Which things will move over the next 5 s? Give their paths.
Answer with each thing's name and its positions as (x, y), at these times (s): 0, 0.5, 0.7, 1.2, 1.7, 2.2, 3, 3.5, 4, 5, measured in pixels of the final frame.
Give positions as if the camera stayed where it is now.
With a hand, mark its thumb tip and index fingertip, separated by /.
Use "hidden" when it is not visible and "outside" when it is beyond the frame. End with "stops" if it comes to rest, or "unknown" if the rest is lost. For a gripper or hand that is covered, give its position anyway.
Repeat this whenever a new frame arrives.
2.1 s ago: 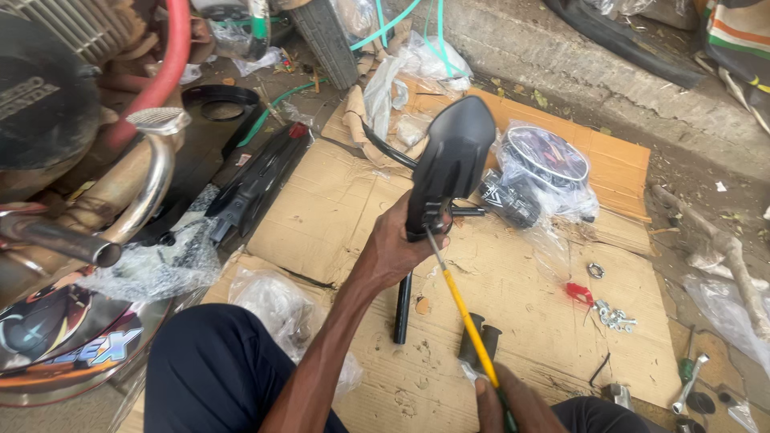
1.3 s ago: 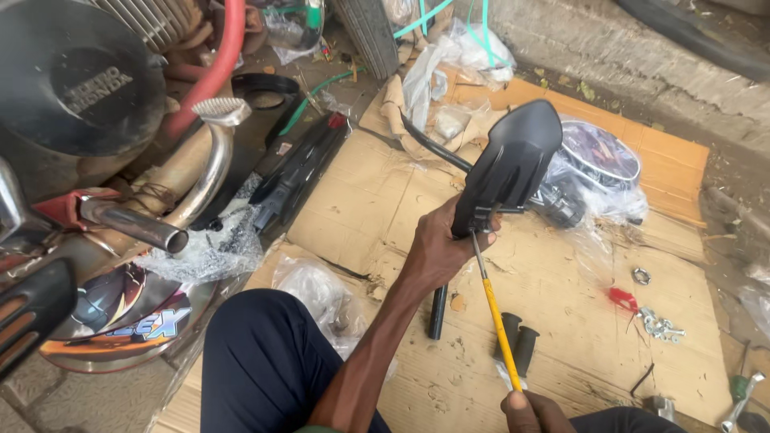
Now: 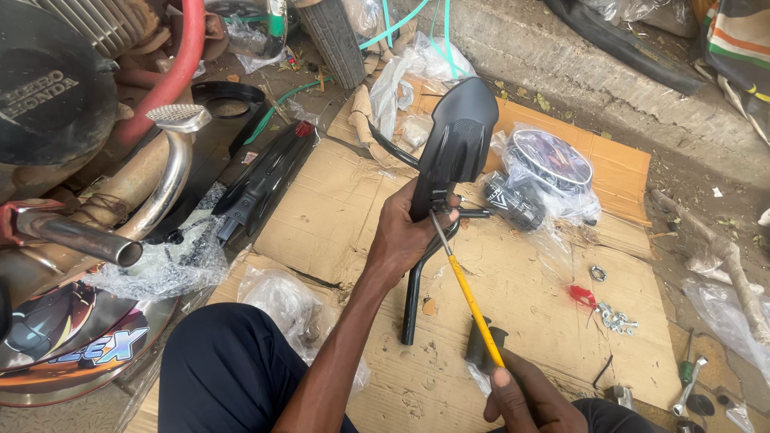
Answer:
black plastic mudguard: (452, 149) (453, 150) (456, 154) (463, 168) (465, 169) (437, 160) (396, 218) (403, 206) (408, 204) (445, 225)
yellow screwdriver with green handle: (484, 331) (488, 331) (487, 332) (480, 342) (475, 342) (468, 335) stops
red reflector: (582, 295) (582, 295) (582, 295) (582, 295) (582, 295) (582, 295) (547, 282) (475, 273) (469, 278) (440, 342)
left hand: (458, 216)/(454, 198) (457, 218)/(454, 199) (457, 219)/(456, 196) (459, 232)/(463, 217) (453, 230)/(462, 212) (428, 232)/(423, 234) (392, 198)/(393, 197) (406, 198)/(410, 200) (433, 216)/(428, 206) (469, 258)/(461, 232)
right hand: (499, 363)/(502, 359) (505, 368)/(504, 356) (502, 368)/(498, 365) (490, 387)/(493, 390) (478, 399)/(466, 407) (455, 368)/(459, 369) (566, 287)/(570, 274) (495, 289)/(500, 284) (484, 288)/(480, 282) (490, 257)/(492, 254)

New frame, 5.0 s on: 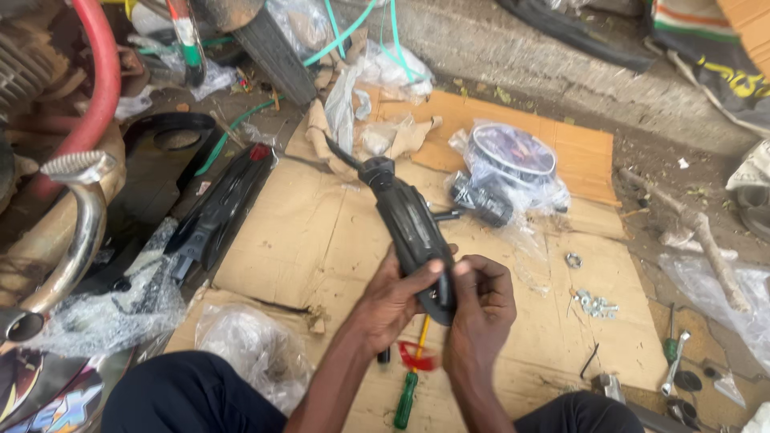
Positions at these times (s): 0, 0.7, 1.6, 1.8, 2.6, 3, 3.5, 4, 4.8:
black plastic mudguard: (409, 235) (366, 197) (420, 228) (416, 208) (438, 184) (440, 180) (432, 183) (419, 190) (413, 170)
red reflector: (416, 356) (404, 350) (436, 300) (437, 291) (448, 290) (456, 284) (451, 283) (446, 276) (438, 274)
left hand: (435, 266)/(427, 238) (393, 237)/(390, 207) (440, 306)/(438, 254) (443, 300)/(437, 252) (441, 294)/(447, 256) (460, 303)/(452, 256) (455, 286)/(450, 265) (459, 287)/(444, 256) (443, 286)/(432, 230)
right hand: (458, 261)/(460, 257) (402, 394)/(390, 382) (443, 274)/(442, 267) (451, 284)/(452, 270) (454, 291)/(452, 258) (456, 296)/(465, 260) (452, 295)/(461, 262) (436, 303)/(450, 270) (441, 298)/(445, 282)

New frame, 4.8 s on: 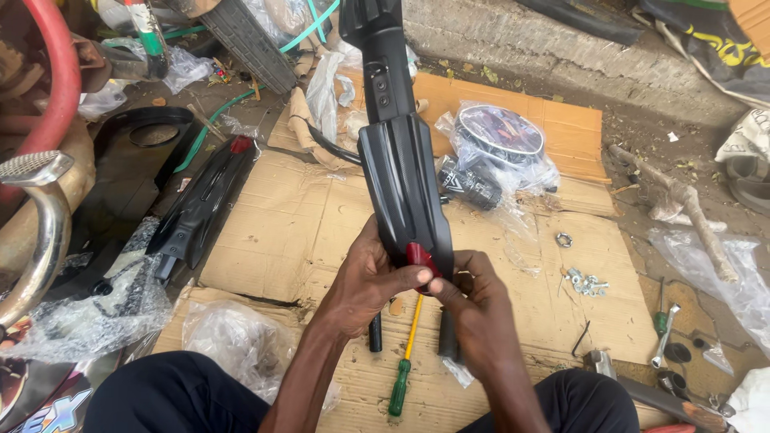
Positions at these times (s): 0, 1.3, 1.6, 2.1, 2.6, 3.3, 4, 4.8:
black plastic mudguard: (396, 156) (385, 156) (381, 157) (390, 153) (384, 152) (385, 178) (394, 219) (194, 192)
red reflector: (420, 261) (428, 260) (433, 258) (430, 262) (440, 256) (428, 258) (391, 300) hidden
left hand: (429, 272)/(417, 217) (439, 269)/(419, 225) (440, 271)/(418, 224) (432, 272)/(418, 223) (443, 263)/(424, 224) (442, 263)/(418, 246) (346, 279)/(357, 246) (190, 206)/(202, 201)
right hand: (430, 285)/(433, 268) (442, 276)/(455, 248) (445, 275)/(456, 243) (434, 285)/(441, 261) (447, 276)/(458, 244) (427, 287)/(435, 258) (382, 242)/(390, 258) (242, 267)/(254, 224)

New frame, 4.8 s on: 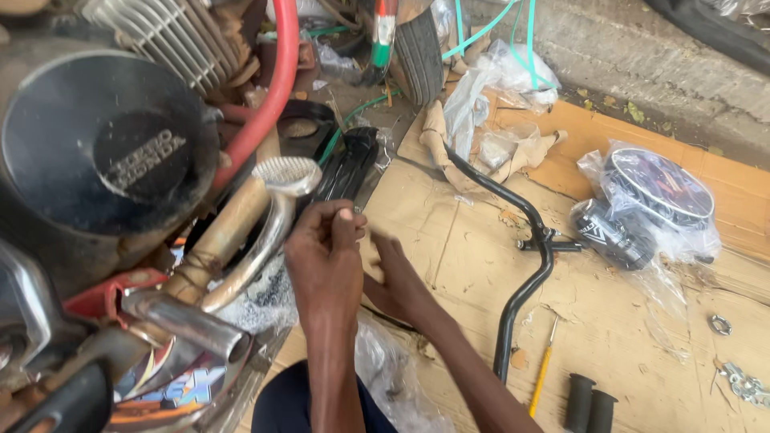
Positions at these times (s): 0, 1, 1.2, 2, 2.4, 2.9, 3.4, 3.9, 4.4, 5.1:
round printed pouch with white rim: (659, 189) (659, 189) (659, 189) (541, 298) (484, 322) (484, 332) (474, 335) (483, 334) (492, 346) (536, 345)
clear plastic wrapper bag: (656, 203) (656, 203) (656, 203) (534, 295) (481, 321) (483, 333) (476, 332) (483, 330) (489, 341) (503, 328)
left hand: (345, 214)/(353, 209) (419, 261)/(414, 260) (427, 260)/(420, 259) (480, 269)/(490, 255) (475, 293)/(472, 282) (500, 304)/(491, 247) (517, 321)/(524, 319) (528, 305)/(528, 294) (518, 314)/(527, 299) (557, 371)/(548, 369)
right hand: (354, 273)/(371, 232) (473, 330)/(464, 326) (631, 261)/(647, 228) (644, 285)/(632, 272) (549, 344)/(541, 309) (525, 352)/(529, 340) (535, 347)/(544, 334) (559, 368)/(564, 365) (612, 332)/(591, 339) (617, 306)/(614, 305)

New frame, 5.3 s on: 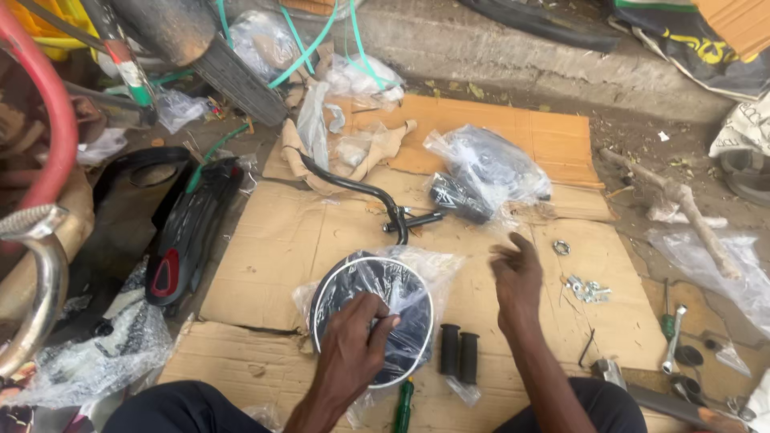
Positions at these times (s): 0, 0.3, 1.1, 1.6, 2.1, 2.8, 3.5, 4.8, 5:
round printed pouch with white rim: (372, 319) (372, 318) (425, 316) (461, 267) outside outside stops
clear plastic wrapper bag: (380, 315) (375, 313) (420, 318) (396, 342) (435, 289) (446, 307) (307, 309) (275, 311) (275, 311)
knotted plastic bag of dark parts: (491, 167) (491, 167) (491, 167) (491, 167) (491, 167) (491, 167) (491, 167) (491, 250) (488, 247)
left hand: (395, 318)/(381, 322) (419, 322)/(408, 326) (327, 267)/(342, 275) (390, 286)/(372, 277) (398, 279)/(382, 272) (372, 276)/(372, 271) (276, 277)/(233, 256) (424, 282)/(411, 271) (477, 267)/(444, 248)
right hand: (493, 260)/(503, 241) (437, 296)/(426, 281) (486, 288)/(480, 277) (517, 266)/(500, 253) outside (328, 363)/(322, 342) (398, 319)/(391, 309) (474, 337)/(453, 324) (499, 318)/(482, 304)

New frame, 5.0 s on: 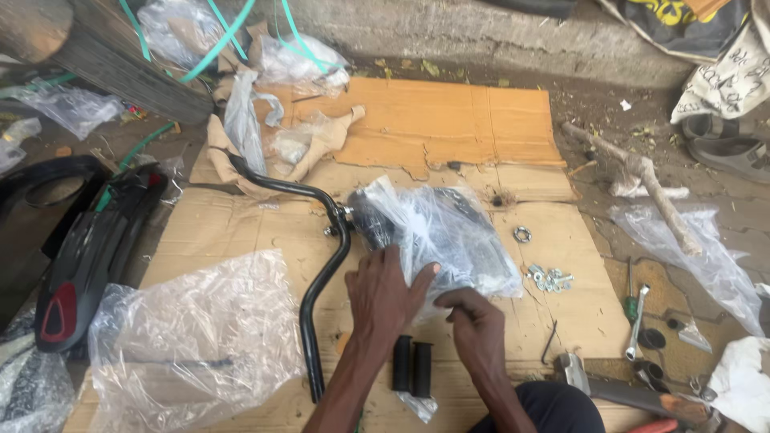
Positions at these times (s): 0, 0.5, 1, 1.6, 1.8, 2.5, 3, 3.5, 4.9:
knotted plastic bag of dark parts: (443, 243) (434, 270) (434, 263) (435, 269) (438, 261) (435, 260) (436, 257) (437, 258) (452, 257)
left hand: (430, 267)/(396, 248) (395, 310)/(393, 322) (403, 279)/(393, 293) (408, 299)/(403, 319) (407, 278)/(408, 274) (409, 287)/(409, 301) (420, 276)/(408, 269) (426, 284)/(418, 304) (385, 317)/(374, 308)
right hand: (460, 315)/(441, 303) (423, 288)/(431, 262) (411, 283)/(414, 275) (433, 264)/(432, 259) (434, 278)/(427, 265) (434, 276)/(434, 272) (439, 263)/(440, 265) (440, 243)/(440, 244) (510, 197)/(512, 202)

